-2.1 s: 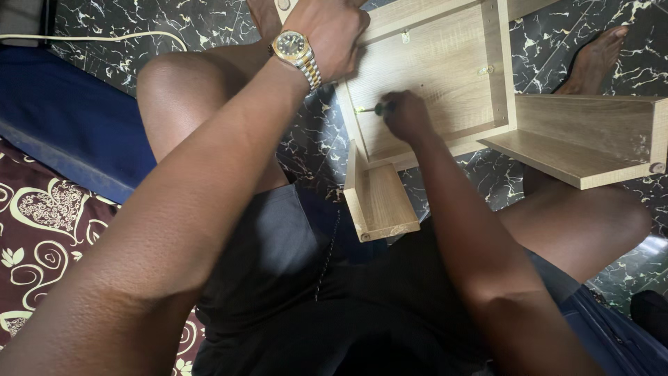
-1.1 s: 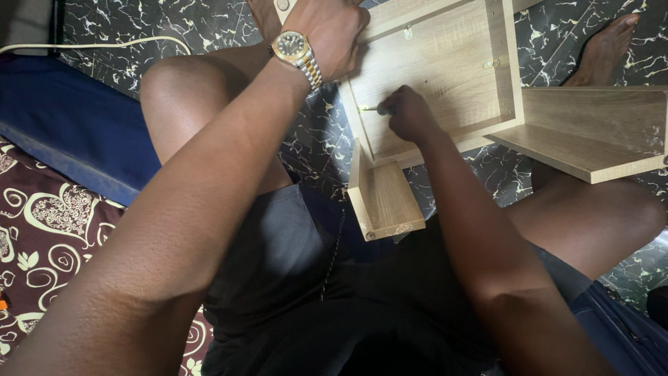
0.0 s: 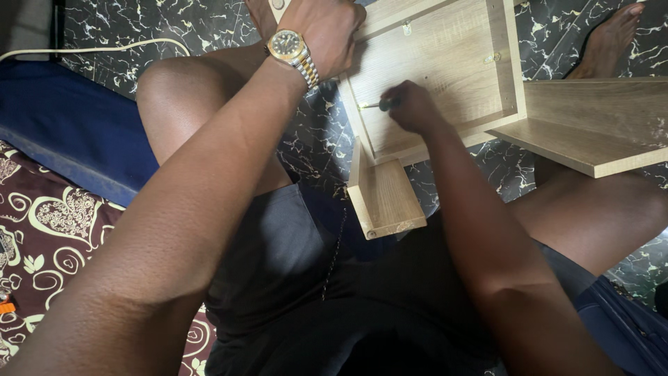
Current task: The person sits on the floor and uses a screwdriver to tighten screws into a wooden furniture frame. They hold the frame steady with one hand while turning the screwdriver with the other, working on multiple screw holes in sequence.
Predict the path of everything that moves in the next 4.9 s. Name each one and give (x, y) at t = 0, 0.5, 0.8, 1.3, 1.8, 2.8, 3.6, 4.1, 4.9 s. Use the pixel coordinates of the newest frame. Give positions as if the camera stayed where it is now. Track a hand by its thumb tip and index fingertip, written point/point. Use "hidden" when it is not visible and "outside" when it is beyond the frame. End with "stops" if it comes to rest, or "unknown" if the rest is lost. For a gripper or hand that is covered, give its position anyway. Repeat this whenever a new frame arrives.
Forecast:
right hand: (392, 108)/(384, 98) (398, 85)/(405, 88) (391, 95)/(399, 89) (404, 115)/(408, 107) (396, 104)/(389, 100) (401, 97)/(407, 92) (400, 105)/(392, 100) (401, 91)/(409, 86) (404, 102)/(407, 96)

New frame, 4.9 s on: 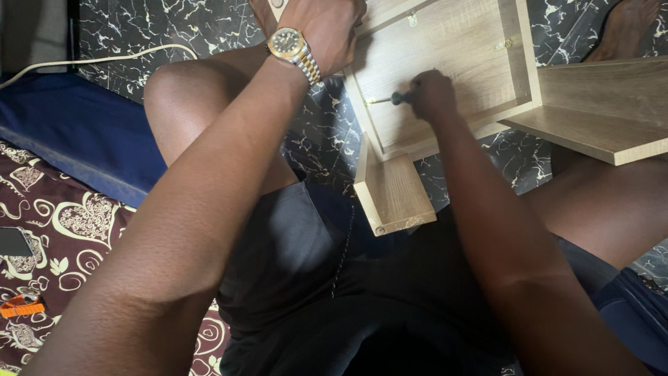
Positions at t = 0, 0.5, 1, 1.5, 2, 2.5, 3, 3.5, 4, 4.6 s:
right hand: (409, 95)/(412, 88) (404, 96)/(399, 89) (412, 89)/(414, 90) (404, 103)/(399, 101) (415, 82)/(418, 97) (399, 96)/(398, 95) (416, 82)/(416, 88) (402, 103)/(400, 95) (415, 86)/(417, 88) (413, 92)/(409, 89)

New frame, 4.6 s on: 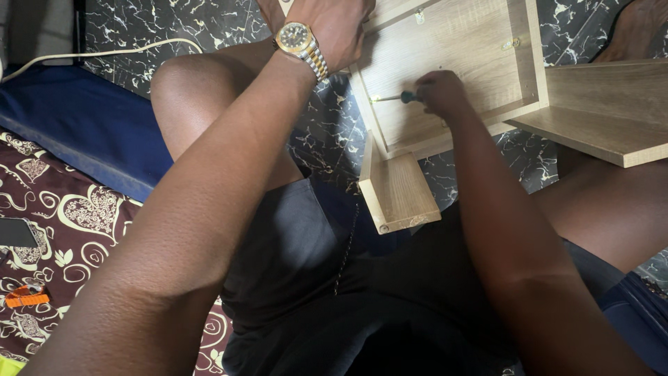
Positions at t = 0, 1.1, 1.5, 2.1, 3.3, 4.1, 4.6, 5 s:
right hand: (419, 92)/(416, 88) (421, 107)/(416, 83) (421, 86)/(425, 86) (422, 110)/(414, 90) (427, 89)/(426, 96) (415, 102)/(417, 100) (419, 85)/(423, 96) (423, 91)/(424, 87)

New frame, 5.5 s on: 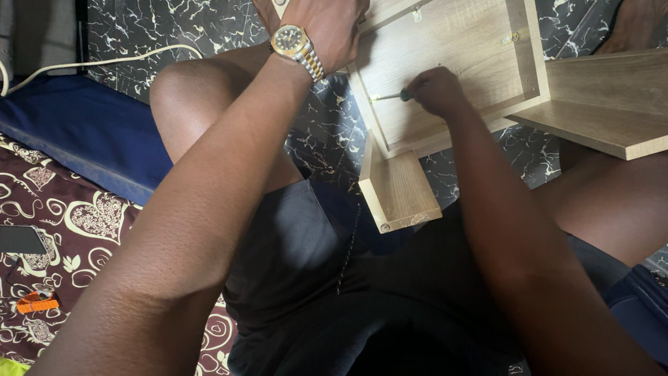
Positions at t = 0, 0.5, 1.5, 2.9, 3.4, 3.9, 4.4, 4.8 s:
right hand: (410, 90)/(406, 89) (423, 77)/(423, 77) (412, 85)/(416, 90) (414, 87)/(411, 84) (425, 81)/(422, 76) (416, 96)/(416, 71) (416, 79)/(417, 86) (424, 113)/(420, 93)

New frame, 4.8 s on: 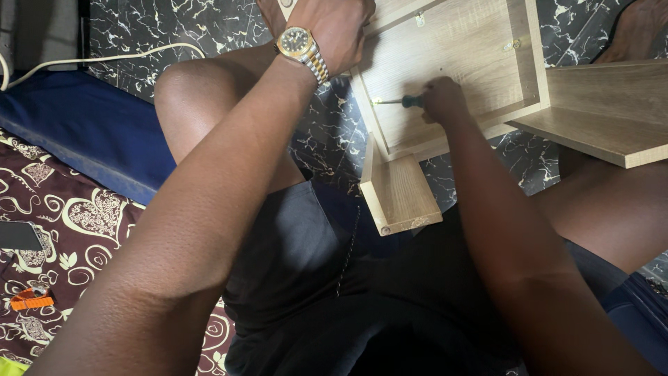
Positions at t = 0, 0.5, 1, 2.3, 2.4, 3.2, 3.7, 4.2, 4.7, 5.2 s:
right hand: (426, 116)/(422, 96) (415, 101)/(413, 86) (430, 106)/(430, 103) (421, 99)/(417, 94) (427, 103)/(421, 90) (428, 78)/(428, 90) (414, 103)/(418, 93) (427, 77)/(427, 86) (421, 105)/(422, 94) (430, 113)/(422, 89)

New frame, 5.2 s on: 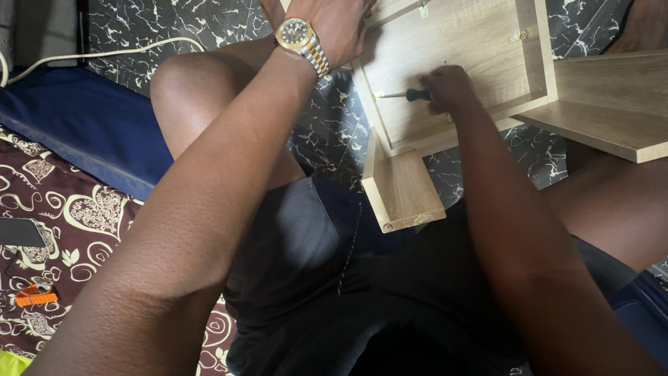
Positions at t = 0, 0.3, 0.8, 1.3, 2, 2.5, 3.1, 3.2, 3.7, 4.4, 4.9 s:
right hand: (433, 106)/(424, 82) (424, 94)/(420, 84) (426, 90)/(426, 84) (427, 93)/(423, 87) (424, 92)/(420, 87) (425, 86)/(424, 79) (414, 95)/(415, 85) (422, 99)/(420, 83) (429, 103)/(429, 93) (426, 104)/(426, 93) (425, 88)/(422, 84)

